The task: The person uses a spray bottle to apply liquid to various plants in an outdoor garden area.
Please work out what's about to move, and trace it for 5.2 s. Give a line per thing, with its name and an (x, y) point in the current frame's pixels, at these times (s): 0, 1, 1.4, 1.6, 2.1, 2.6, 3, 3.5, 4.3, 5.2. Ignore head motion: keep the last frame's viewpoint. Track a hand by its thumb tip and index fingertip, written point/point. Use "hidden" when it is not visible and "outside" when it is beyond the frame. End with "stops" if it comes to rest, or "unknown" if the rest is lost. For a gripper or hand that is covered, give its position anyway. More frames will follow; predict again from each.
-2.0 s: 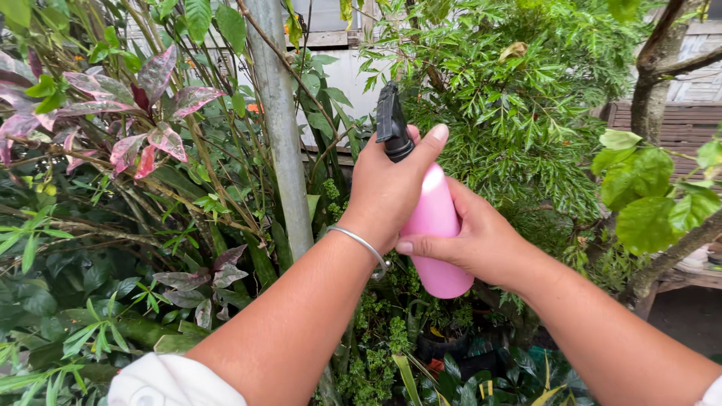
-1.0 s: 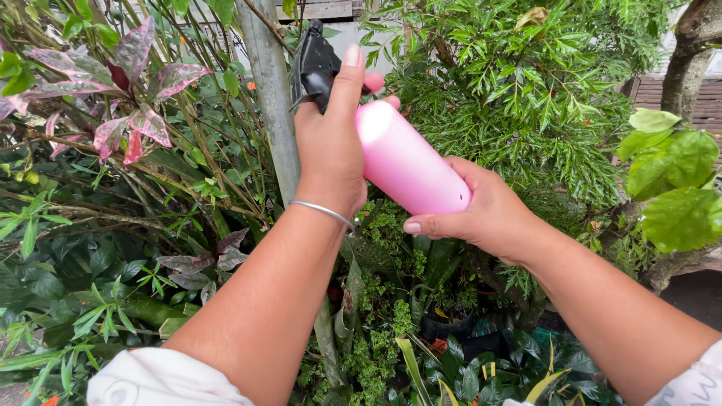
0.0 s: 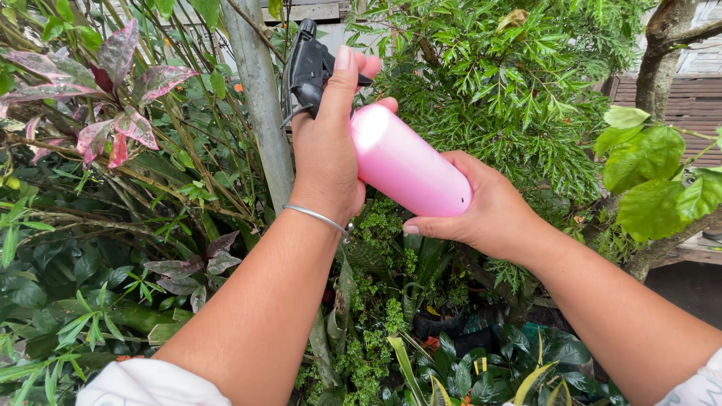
pink spray bottle with black trigger: (387, 143) (469, 215) (467, 221) (461, 222) (440, 217) (415, 254) (439, 273) (434, 273) (451, 279) (461, 288)
left hand: (342, 62)/(362, 72) (522, 154)/(504, 153) (507, 159)/(498, 156) (487, 151)/(477, 160) (444, 145)/(439, 155) (429, 189)/(422, 202) (480, 213)/(464, 214) (468, 214)/(454, 218) (495, 232)/(473, 209) (407, 238)/(406, 238)
right hand: (409, 230)/(421, 172) (445, 292)/(442, 253) (448, 301)/(443, 262) (448, 299)/(445, 257) (449, 292)/(445, 256) (454, 272)/(454, 246) (477, 244)/(468, 230) (479, 247)/(470, 231) (439, 241)/(437, 216) (459, 249)/(475, 234)

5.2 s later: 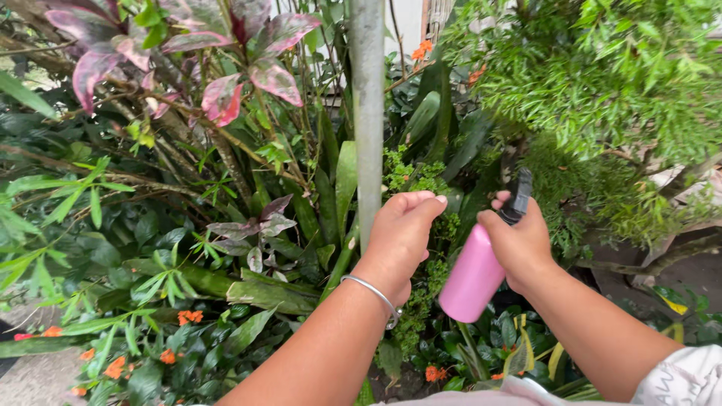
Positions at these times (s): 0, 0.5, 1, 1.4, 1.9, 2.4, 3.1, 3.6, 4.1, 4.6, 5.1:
pink spray bottle with black trigger: (483, 254) (505, 269) (460, 268) (419, 248) (369, 221) (372, 234) (369, 237) (358, 239) (346, 233) (341, 220) (333, 219)
left hand: (441, 202)/(434, 202) (428, 222)/(426, 221) (405, 220)/(406, 218) (392, 235)/(383, 211) (404, 267)/(380, 228) (392, 283)/(382, 237) (309, 197)/(327, 183) (288, 165)/(333, 171) (279, 161)/(324, 164) (251, 168)/(293, 159) (230, 173)/(281, 166)
right hand: (483, 214)/(499, 198) (493, 218)/(496, 215) (435, 232)/(435, 207) (396, 207)/(395, 189) (331, 212)/(346, 174) (345, 199)/(347, 181) (334, 211)/(331, 187) (321, 217)/(329, 211) (310, 214)/(320, 208) (302, 196)/(298, 173) (297, 199)/(294, 173)

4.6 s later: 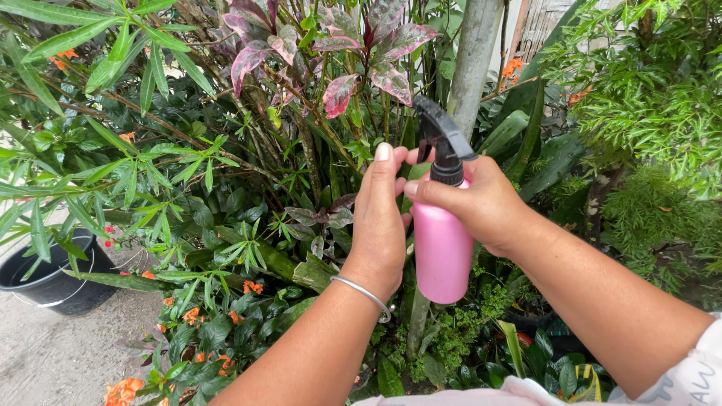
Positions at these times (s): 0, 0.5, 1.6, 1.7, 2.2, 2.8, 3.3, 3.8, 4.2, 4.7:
pink spray bottle with black trigger: (443, 218) (437, 214) (410, 223) (411, 228) (404, 231) (371, 214) (386, 219) (458, 181) (457, 77) (458, 69)
left hand: (378, 155)/(404, 153) (356, 156)/(390, 158) (314, 156)/(325, 150) (316, 158)/(331, 153) (309, 172)/(328, 166) (285, 175)/(310, 168) (326, 177)/(341, 175) (400, 188)/(405, 185) (407, 176)/(409, 174) (402, 171)/(406, 169)
right hand: (413, 188)/(408, 167) (408, 190)/(406, 166) (376, 196)/(375, 181) (377, 201)/(377, 189) (370, 216)/(367, 193) (334, 192)/(338, 178) (351, 190)/(354, 175) (441, 138)/(436, 119) (438, 29)/(437, 24) (440, 23)/(443, 22)

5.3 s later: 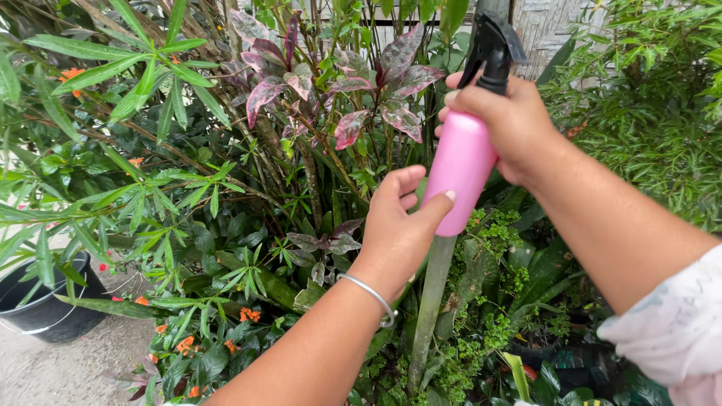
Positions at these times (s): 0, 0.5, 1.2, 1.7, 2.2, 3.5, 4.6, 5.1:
pink spray bottle with black trigger: (469, 144) (465, 196) (471, 234) (468, 252) (436, 232) (392, 273) (433, 375) outside
left hand: (449, 196)/(422, 172) (486, 215)/(444, 151) (501, 210)/(448, 169) (452, 178)/(450, 189) (422, 154)/(423, 168) (390, 207)/(382, 219) (457, 309)/(448, 319) (625, 394)/(588, 376)
right hand: (456, 103)/(453, 87) (444, 174)/(454, 155) (443, 217)/(448, 169) (461, 288)/(473, 221) (465, 279)/(464, 235) (510, 296)/(501, 276) (618, 370)/(610, 353) outside/(603, 405)

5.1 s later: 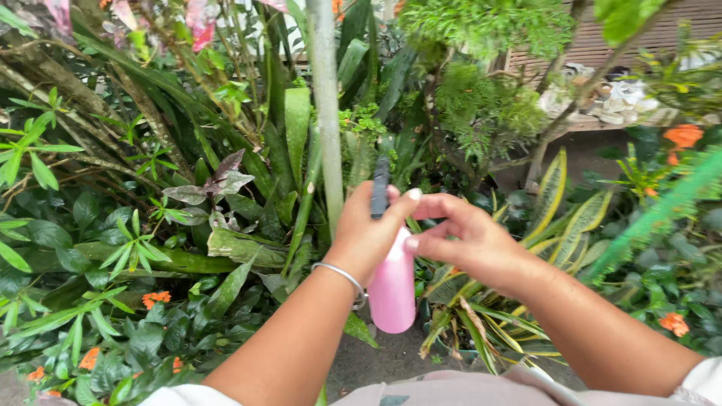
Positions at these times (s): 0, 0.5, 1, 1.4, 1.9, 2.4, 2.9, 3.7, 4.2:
pink spray bottle with black trigger: (390, 257) (527, 273) (519, 238) (474, 184) (461, 167) (459, 157) (462, 166) (470, 172) (472, 168)
left hand: (413, 196)/(396, 201) (576, 207)/(529, 191) (578, 202)/(537, 174) (455, 161)/(435, 147) (404, 141)/(401, 143) (397, 129)/(396, 134) (409, 117)/(408, 123) (411, 116)/(410, 121) (411, 111)/(412, 116)
right hand: (415, 242)/(409, 213) (504, 248)/(498, 206) (498, 208)/(498, 174) (480, 132)/(480, 138) (463, 125)/(473, 130) (464, 119)/(470, 124) (466, 128)/(474, 134) (468, 138)/(470, 142) (466, 135)/(473, 136)

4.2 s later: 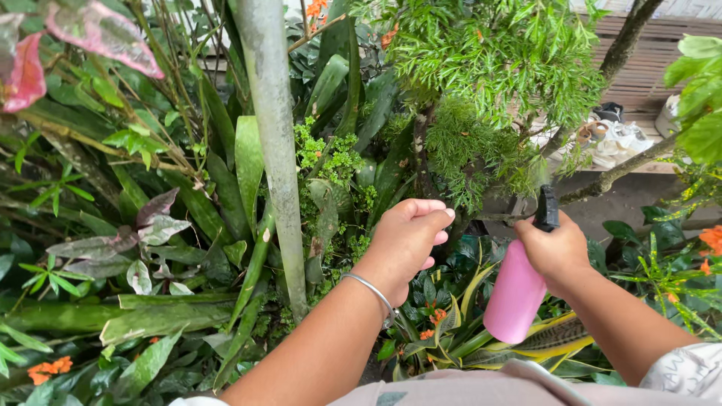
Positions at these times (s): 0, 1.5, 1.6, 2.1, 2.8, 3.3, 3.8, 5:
pink spray bottle with black trigger: (523, 274) (499, 268) (496, 260) (507, 266) (537, 207) (579, 216) (590, 196) (621, 149)
left hand: (451, 214)/(450, 214) (448, 210)/(445, 209) (450, 210)/(446, 208) (451, 209)/(447, 207) (452, 204)/(449, 201) (452, 200)/(449, 198) (447, 192)/(445, 189) (573, 4)/outside
right hand: (521, 226)/(530, 227) (483, 221)/(485, 215) (488, 214)/(490, 208) (506, 215)/(507, 218) (560, 152)/(561, 150) (592, 156)/(594, 152) (599, 140)/(592, 126) (650, 49)/(602, 71)

